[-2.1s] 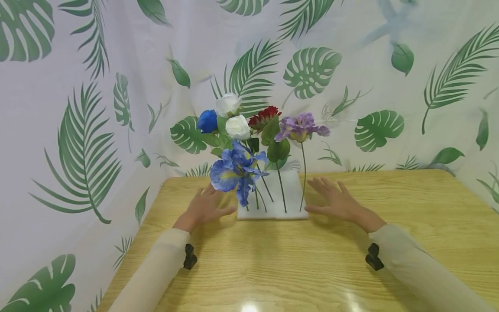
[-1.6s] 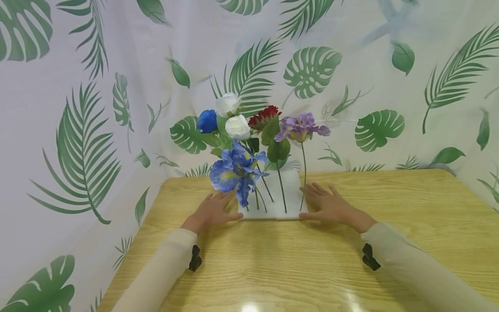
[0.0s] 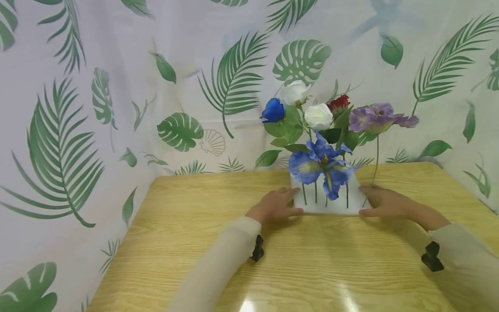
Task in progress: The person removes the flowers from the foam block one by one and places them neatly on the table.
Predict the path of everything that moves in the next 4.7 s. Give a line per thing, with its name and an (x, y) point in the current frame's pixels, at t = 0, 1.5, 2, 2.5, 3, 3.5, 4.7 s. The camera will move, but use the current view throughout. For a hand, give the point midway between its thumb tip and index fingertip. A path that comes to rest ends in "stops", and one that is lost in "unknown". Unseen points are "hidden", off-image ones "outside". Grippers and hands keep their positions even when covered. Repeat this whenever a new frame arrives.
white foam block: (328, 194) (349, 192) stops
blue artificial rose: (276, 118) (295, 115) (296, 116) (296, 116) (296, 116) (296, 117) (304, 114)
blue artificial iris: (322, 167) (354, 164) (367, 155) stops
left hand: (305, 195) (319, 192) (320, 180) (319, 172) (324, 174) stops
right hand: (357, 196) (370, 193) (371, 193) (372, 195) stops

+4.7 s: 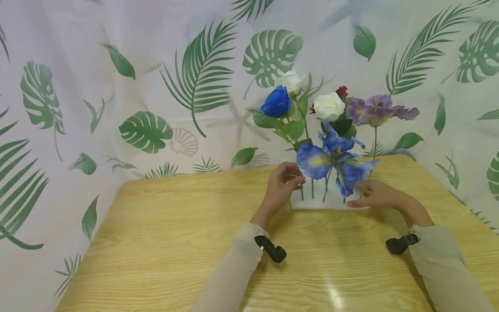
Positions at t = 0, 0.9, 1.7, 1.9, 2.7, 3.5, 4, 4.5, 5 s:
blue artificial rose: (279, 110) (289, 109) (286, 110) (294, 107) (313, 102) (280, 112) (287, 102) (310, 96) (296, 98)
right hand: (352, 191) (352, 198) (351, 191) (352, 190) (351, 191) (358, 198) (354, 200) (348, 191) (348, 188)

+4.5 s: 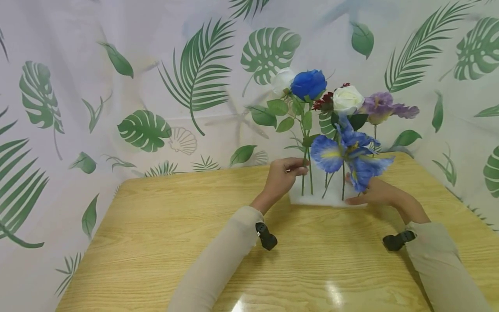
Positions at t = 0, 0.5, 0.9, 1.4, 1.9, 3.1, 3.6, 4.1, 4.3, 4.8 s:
blue artificial rose: (308, 94) (294, 96) (288, 98) (279, 112) (276, 107) (162, 123) (143, 137) (134, 153) (137, 161) (138, 176)
left hand: (311, 165) (309, 164) (310, 164) (295, 164) (289, 159) (181, 182) (158, 196) (148, 208) (147, 212) (143, 220)

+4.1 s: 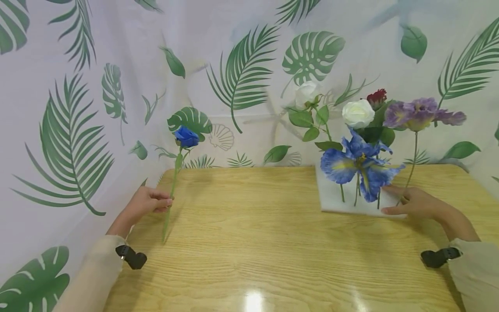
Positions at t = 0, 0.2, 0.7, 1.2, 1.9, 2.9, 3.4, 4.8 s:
blue artificial rose: (184, 145) (185, 153) (185, 165) (188, 174) stops
left hand: (187, 196) (186, 200) (181, 207) (181, 210) (180, 209) (187, 196) (224, 176) (354, 185)

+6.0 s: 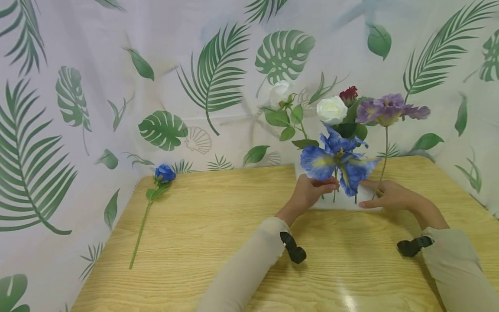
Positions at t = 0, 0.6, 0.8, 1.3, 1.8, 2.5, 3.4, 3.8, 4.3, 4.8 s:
blue artificial iris: (338, 160) (331, 146) (327, 144) (314, 137) (288, 129) (264, 125) (211, 127) (185, 132) (175, 141) (177, 153)
left hand: (338, 182) (331, 173) (327, 171) (318, 172) (301, 168) (274, 170) (222, 172) (200, 177) (186, 188) (181, 197)

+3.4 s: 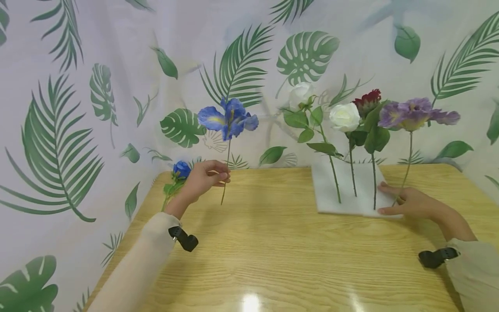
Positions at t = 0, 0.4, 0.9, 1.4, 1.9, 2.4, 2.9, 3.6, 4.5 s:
blue artificial iris: (228, 127) (204, 130) (193, 139) (195, 150) (195, 159) (195, 167) (197, 174) stops
left hand: (238, 172) (217, 176) (203, 185) (197, 194) (195, 199) (196, 203) (196, 205) (196, 208) (196, 210)

